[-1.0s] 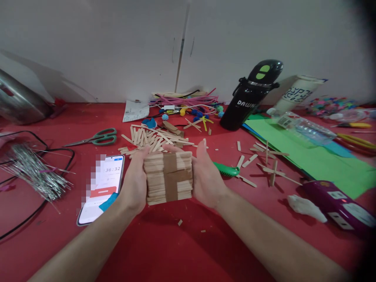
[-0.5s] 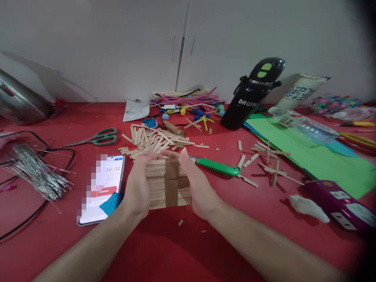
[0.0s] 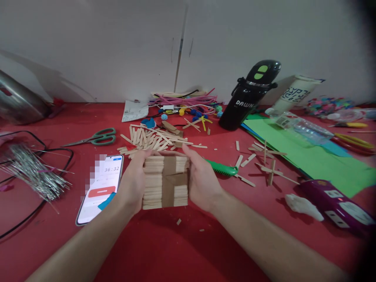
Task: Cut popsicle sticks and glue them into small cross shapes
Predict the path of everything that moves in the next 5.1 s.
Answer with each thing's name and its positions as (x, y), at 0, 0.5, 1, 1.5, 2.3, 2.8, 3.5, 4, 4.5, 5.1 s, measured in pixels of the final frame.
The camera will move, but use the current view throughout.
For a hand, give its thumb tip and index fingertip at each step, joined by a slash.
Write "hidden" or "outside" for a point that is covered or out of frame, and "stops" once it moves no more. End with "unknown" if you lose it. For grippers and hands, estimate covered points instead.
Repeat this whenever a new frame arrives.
bundle of popsicle sticks with brown paper band: (166, 182) (169, 192) (169, 200) (168, 199) (164, 197) (166, 197) (179, 206) (168, 152) (169, 157) (168, 161)
left hand: (151, 149)/(158, 157) (162, 162)/(166, 166) (151, 140)/(171, 160) (158, 141)/(167, 165) (150, 148)/(153, 156) unknown
right hand: (179, 144)/(161, 152) (178, 164)/(164, 153) (165, 152)/(152, 165) (169, 150)/(159, 169) (158, 164)/(159, 163) (164, 154)/(161, 154) (191, 138)/(188, 141) (178, 155)/(178, 156) (183, 156)/(175, 144) (180, 154)/(175, 155)

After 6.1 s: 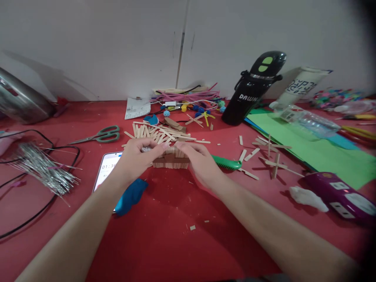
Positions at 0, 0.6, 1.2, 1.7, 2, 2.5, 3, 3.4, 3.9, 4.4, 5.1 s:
bundle of popsicle sticks with brown paper band: (171, 158) (170, 158) (171, 157) (171, 157) (171, 158) (171, 158) (175, 163) (176, 161) (175, 164) stops
left hand: (170, 143)/(160, 158) (166, 144)/(164, 152) (168, 149)/(166, 150) (165, 151)/(165, 151) (165, 152)/(164, 148) (163, 154)/(157, 159) (170, 162)/(160, 166) (171, 161)/(169, 162) (169, 161)/(165, 165) (169, 162)/(169, 165) (172, 165)/(172, 165)
right hand: (175, 143)/(172, 154) (169, 144)/(172, 155) (170, 151)/(166, 149) (174, 151)/(170, 148) (175, 154)/(171, 147) (179, 152)/(173, 147) (178, 156)/(173, 153) (174, 161)/(169, 157) (173, 160)/(168, 158) (173, 160)/(170, 158) (174, 162)/(177, 163)

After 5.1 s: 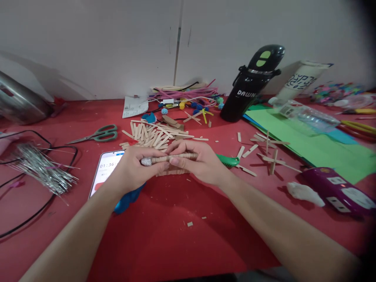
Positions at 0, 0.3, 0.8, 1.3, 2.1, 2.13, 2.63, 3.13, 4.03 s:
bundle of popsicle sticks with brown paper band: (172, 164) (173, 164) (174, 163) (166, 151) (169, 165) (168, 164) (167, 161) (171, 159) (173, 160)
left hand: (168, 163)/(169, 163) (168, 163)/(167, 164) (164, 161)/(158, 166) unknown
right hand: (170, 160)/(173, 161) (170, 160)/(170, 158) (177, 154)/(175, 155) (177, 160)/(169, 148) (175, 141)/(173, 147) (173, 143)/(171, 147) (172, 147)/(169, 146) (180, 138)/(173, 137) (186, 133)/(176, 145)

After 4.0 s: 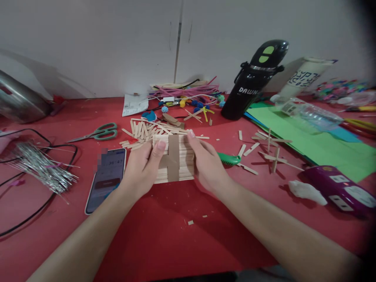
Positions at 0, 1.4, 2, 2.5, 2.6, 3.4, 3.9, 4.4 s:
bundle of popsicle sticks with brown paper band: (173, 158) (173, 148) (170, 137) (167, 135) (167, 135) (167, 135) (167, 136) (166, 139)
left hand: (163, 140)/(156, 161) (158, 135)/(165, 138) (149, 128)/(149, 148) (146, 123)/(147, 148) (145, 126)/(147, 147) (142, 134)/(146, 148) (141, 132)/(143, 147) (143, 123)/(145, 147)
right hand: (187, 131)/(177, 143) (181, 140)/(176, 134) (179, 146)/(176, 140) (179, 146)/(172, 138) (178, 151)/(170, 137) (174, 154)/(171, 138) (176, 152)/(171, 143) (172, 160)/(168, 145)

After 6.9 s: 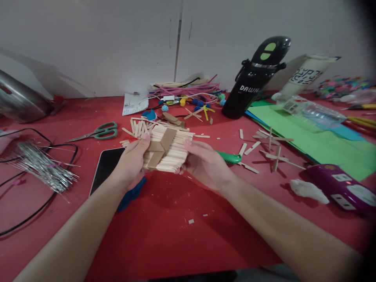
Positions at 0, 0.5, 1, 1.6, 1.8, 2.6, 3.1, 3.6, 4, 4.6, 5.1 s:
bundle of popsicle sticks with brown paper band: (166, 150) (164, 153) (164, 155) (162, 158) (162, 155) (159, 145) (158, 146) (169, 158) (163, 156) (165, 160) (168, 156)
left hand: (153, 130)/(161, 141) (156, 133)/(161, 139) (159, 136)/(161, 143) (159, 141)/(162, 151) (156, 137)/(158, 148) (152, 132)/(157, 144) (152, 135)/(147, 153) unknown
right hand: (181, 141)/(176, 150) (179, 142)/(178, 160) (172, 156)/(172, 159) (170, 165)/(172, 160) (170, 160)/(173, 157) (165, 159)/(167, 160) (167, 160)/(166, 160) (181, 137)/(180, 146) (169, 156)/(167, 144) (169, 154)/(166, 144) (169, 158)/(168, 149)

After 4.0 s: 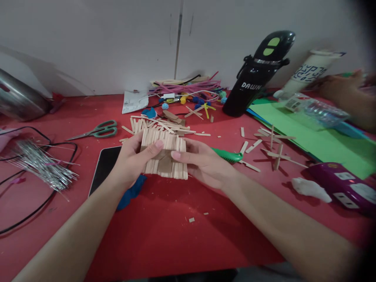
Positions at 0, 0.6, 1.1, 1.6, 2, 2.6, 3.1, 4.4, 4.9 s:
bundle of popsicle sticks with brown paper band: (164, 154) (166, 158) (169, 154) (173, 153) (173, 153) (167, 156) (170, 156) (164, 149) (164, 147)
left hand: (166, 141)/(164, 136) (170, 146)/(167, 150) (169, 152)/(169, 151) (165, 149)/(162, 153) (163, 151)/(161, 154) (164, 152)/(166, 153) (163, 155)/(161, 158) (148, 129)/(156, 143) (148, 129)/(158, 136)
right hand: (170, 154)/(167, 142) (170, 152)/(166, 142) (170, 156)/(169, 147) (176, 150)/(175, 147) (176, 154)/(176, 150) (171, 150)/(159, 149) (168, 155)/(161, 153) (171, 143)/(172, 142) (173, 143)/(170, 138)

